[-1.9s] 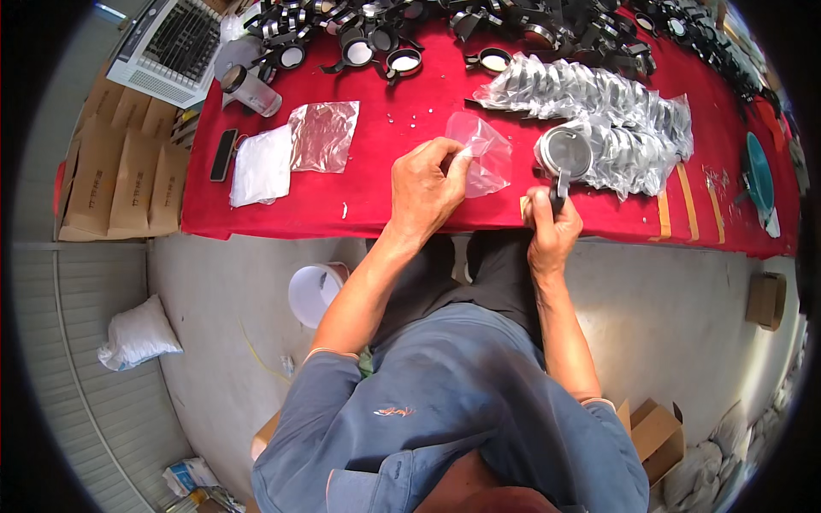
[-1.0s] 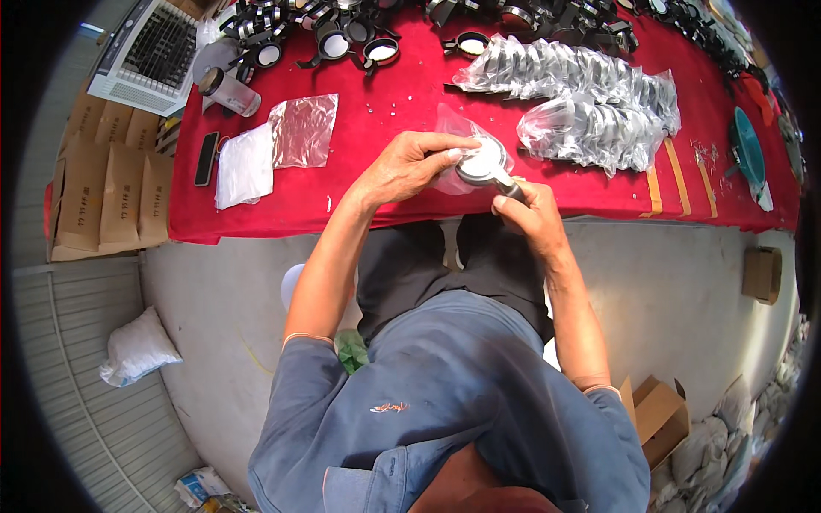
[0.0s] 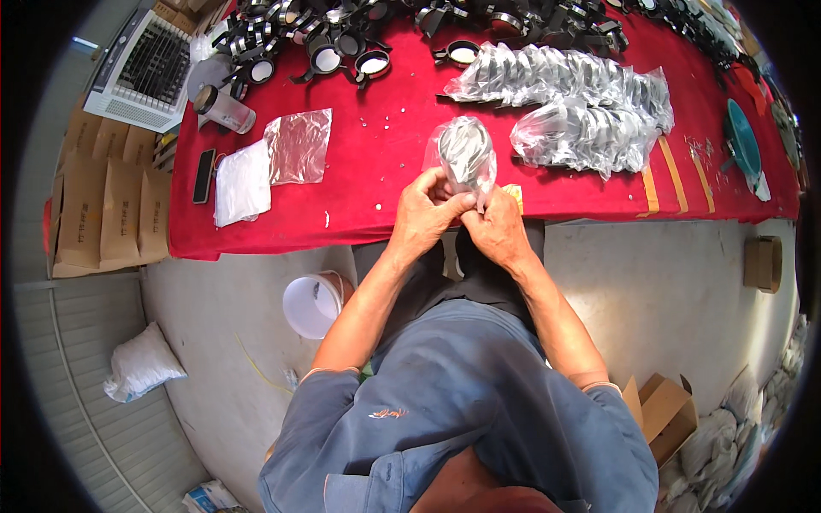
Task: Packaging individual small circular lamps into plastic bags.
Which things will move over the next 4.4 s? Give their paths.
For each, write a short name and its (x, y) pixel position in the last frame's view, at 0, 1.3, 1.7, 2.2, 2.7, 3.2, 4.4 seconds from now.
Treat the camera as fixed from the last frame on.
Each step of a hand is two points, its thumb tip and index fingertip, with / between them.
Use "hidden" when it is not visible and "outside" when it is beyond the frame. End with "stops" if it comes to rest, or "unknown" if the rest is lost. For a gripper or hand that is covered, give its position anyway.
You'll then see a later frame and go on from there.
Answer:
round lamp with black handle: (466, 147) (536, 134) stops
clear plastic bag: (462, 154) (533, 135) stops
round lamp with black handle: (372, 64) (372, 64) (362, 69) (452, 143) (478, 140) (458, 129) (471, 118)
clear plastic bag: (299, 146) (299, 146) (299, 146) (299, 146) (300, 138) (380, 155) (421, 166)
left hand: (472, 195)/(463, 180) (475, 119)/(468, 104) (358, 81)/(352, 83) (439, 196)/(443, 189) (305, 154)/(298, 157) (377, 173)/(374, 177) (405, 173)/(393, 150)
right hand: (462, 202)/(461, 187) (528, 185)/(532, 186) (531, 181)/(534, 182) (455, 169)/(427, 173) (474, 186)/(458, 189) (433, 168)/(433, 166) (444, 163)/(455, 168)

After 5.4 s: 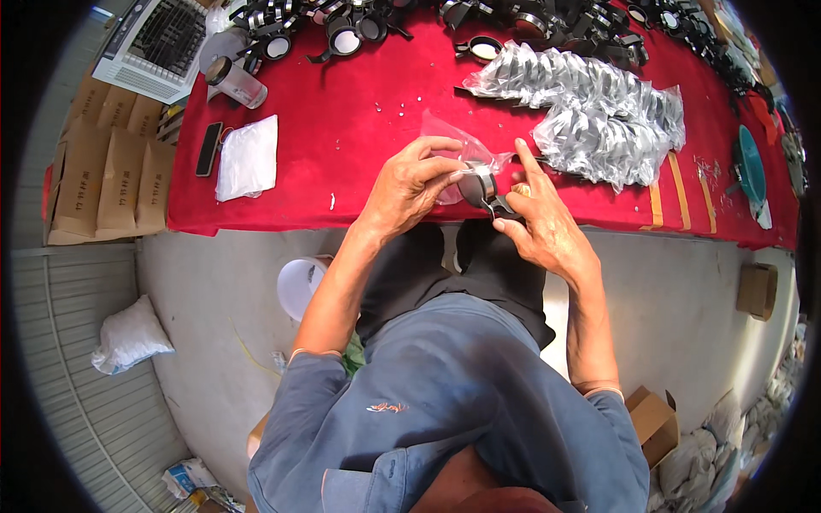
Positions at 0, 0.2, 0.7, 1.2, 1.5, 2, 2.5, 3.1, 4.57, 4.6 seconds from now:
round lamp with black handle: (476, 186) (473, 189) (470, 159) (464, 171) (468, 171) (464, 174) (480, 145) (487, 132) (534, 114) (537, 113)
clear plastic bag: (462, 156) (456, 153) (438, 162) (442, 175) (461, 170) (465, 170) (474, 145) (478, 139) (534, 115) (536, 115)
left hand: (459, 176)/(463, 166) (461, 173)/(468, 167) (426, 139)/(438, 148) (445, 145)/(455, 163) (470, 176)/(468, 193) (453, 155)/(455, 160) (479, 174)/(471, 161) (479, 181)/(467, 173) (549, 151)/(515, 130) (554, 151)/(515, 129)
right hand: (502, 225)/(516, 215) (497, 218)/(512, 211) (483, 209)/(477, 207) (470, 216)/(493, 214) (473, 213)/(499, 214) (470, 213)/(493, 213) (480, 191)/(499, 191) (484, 188)/(482, 170) (644, 154)/(666, 144) (647, 145)/(670, 134)

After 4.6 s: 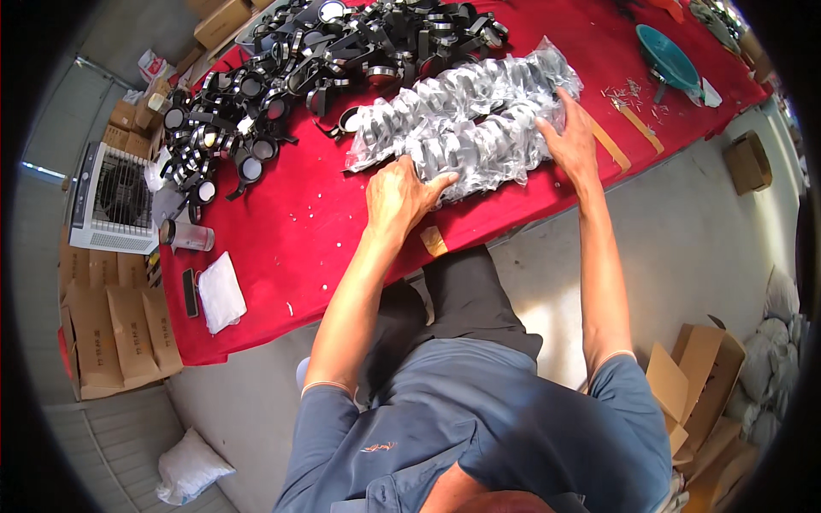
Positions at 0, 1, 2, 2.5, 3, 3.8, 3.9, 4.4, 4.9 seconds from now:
round lamp with black handle: (418, 155) (454, 134) (437, 170) stops
clear plastic bag: (417, 158) (452, 135) (436, 177) stops
round lamp with black handle: (251, 168) (251, 168) (251, 168) (304, 203) (322, 203) (323, 201) (325, 198) (328, 190) (325, 204)
row of bagged lamps: (485, 150) (517, 131) (504, 135) stops
bunch of black round lamps: (230, 104) (230, 104) (230, 104) (230, 104) (228, 131) (227, 121) (235, 121) (256, 157) (246, 185)
left hand: (451, 180)/(409, 179) (486, 147)/(453, 152) (244, 194)/(224, 182) (298, 228)/(306, 226) (217, 148)/(198, 116) (219, 133)/(219, 97) (225, 139)/(227, 102) (241, 185)/(235, 141) (230, 198)/(207, 179)
right hand: (539, 118)/(558, 90) (559, 115)/(585, 100) (429, 218)/(438, 228) (335, 207)/(327, 238) (332, 233)/(349, 230) (332, 233)/(351, 232) (334, 230)/(352, 229) (337, 221)/(347, 224) (338, 231)/(348, 246)

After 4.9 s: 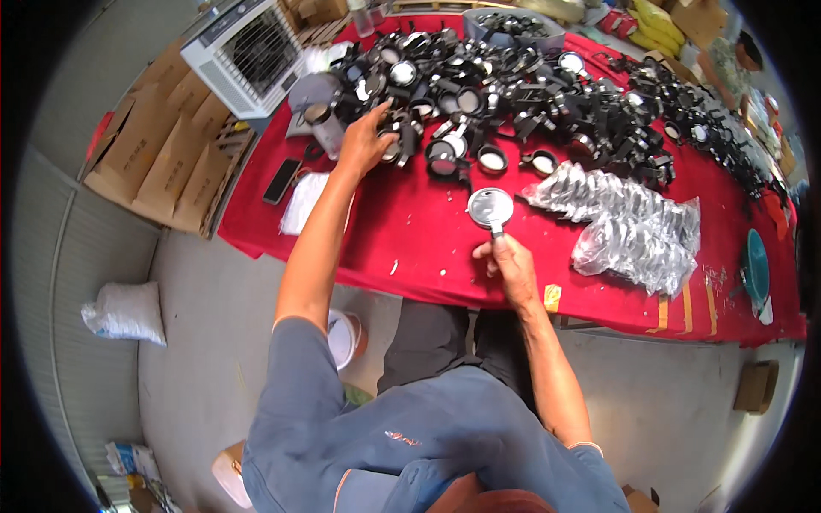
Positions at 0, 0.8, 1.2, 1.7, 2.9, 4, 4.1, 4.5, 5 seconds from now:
round lamp with black handle: (490, 208) (529, 236) (531, 238) (505, 222) (503, 294) (503, 255) (503, 253) (518, 220) (585, 248)
clear plastic bag: hidden (318, 206) (321, 208) (389, 217) (493, 255) (499, 261) (499, 260) (517, 229) (583, 251)
bunch of black round lamps: (403, 135) (379, 164) stops
left hand: (394, 135)/(387, 103) (325, 219)/(315, 210) (308, 209)/(306, 208) (388, 242)/(383, 245) (479, 247)/(474, 248) (487, 286)/(488, 278) (489, 285)/(483, 273) (517, 261)/(506, 244) (562, 268)/(577, 247)
right hand: (493, 238)/(482, 253) (524, 266)/(512, 276) (526, 267)/(514, 278) (483, 265)/(481, 258) (523, 326)/(509, 328) (493, 301)/(493, 287) (494, 298)/(491, 283) (503, 287)/(510, 262) (537, 294)/(541, 291)

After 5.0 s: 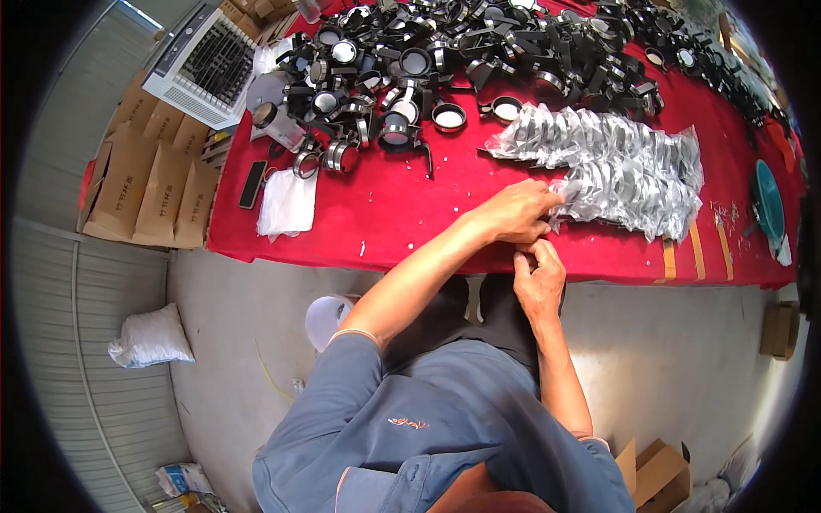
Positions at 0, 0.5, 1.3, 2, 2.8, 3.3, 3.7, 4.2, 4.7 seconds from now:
round lamp with black handle: (449, 118) (440, 113) (440, 264) (458, 256) (498, 180) (486, 193) (556, 192) (509, 196) (493, 191)
clear plastic bag: hidden hidden hidden (291, 202) (389, 262) (442, 284) (441, 269) (450, 257) (444, 268)
left hand: (545, 220)/(559, 196) (434, 126)/(432, 119) (423, 258)/(428, 245) (304, 185)/(287, 192) (371, 233)/(383, 247) (428, 250)/(429, 250) (423, 245)/(421, 252) (443, 250)/(442, 251) (396, 237)/(413, 241)
right hand: (521, 253)/(524, 249) (521, 255)/(521, 248) (467, 308)/(461, 285) (459, 304)/(452, 300) (444, 264)/(458, 213) (472, 246)/(475, 249) (506, 230)/(516, 219) (473, 239)/(477, 226) (479, 246)/(475, 234)

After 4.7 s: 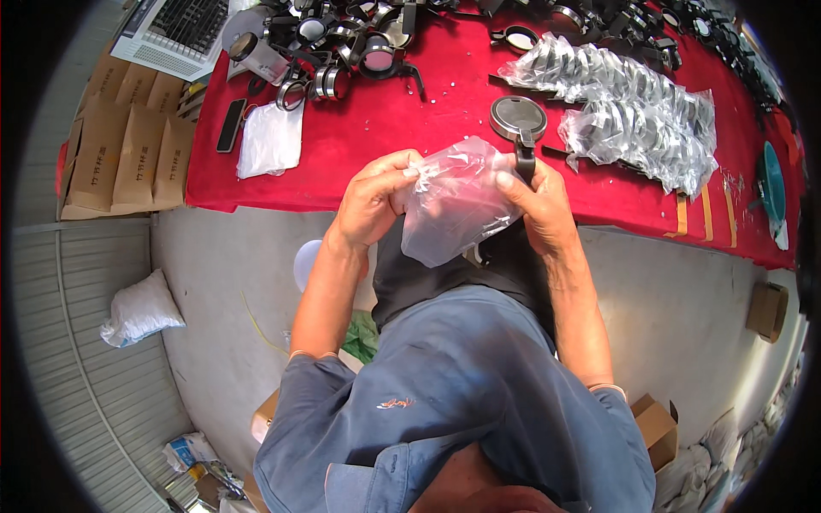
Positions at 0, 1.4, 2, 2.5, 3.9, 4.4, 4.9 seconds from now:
round lamp with black handle: (518, 118) (523, 185) (486, 189) (476, 174) (468, 69) (548, 118) (559, 129)
clear plastic bag: (459, 201) (488, 163) (474, 197) (481, 183) (466, 81) (547, 121) (557, 132)
left hand: (404, 166)/(423, 171) (491, 172)/(497, 161) (470, 165)/(484, 159) (482, 185)/(503, 177) (479, 122)/(468, 105) (535, 142)/(536, 122) (565, 138)/(551, 126)
right hand: (500, 177)/(492, 165) (531, 245)/(547, 235) (511, 241)/(522, 229) (489, 226)/(506, 225) (500, 186)/(508, 160) (522, 196)/(521, 186) (539, 193)/(538, 187)

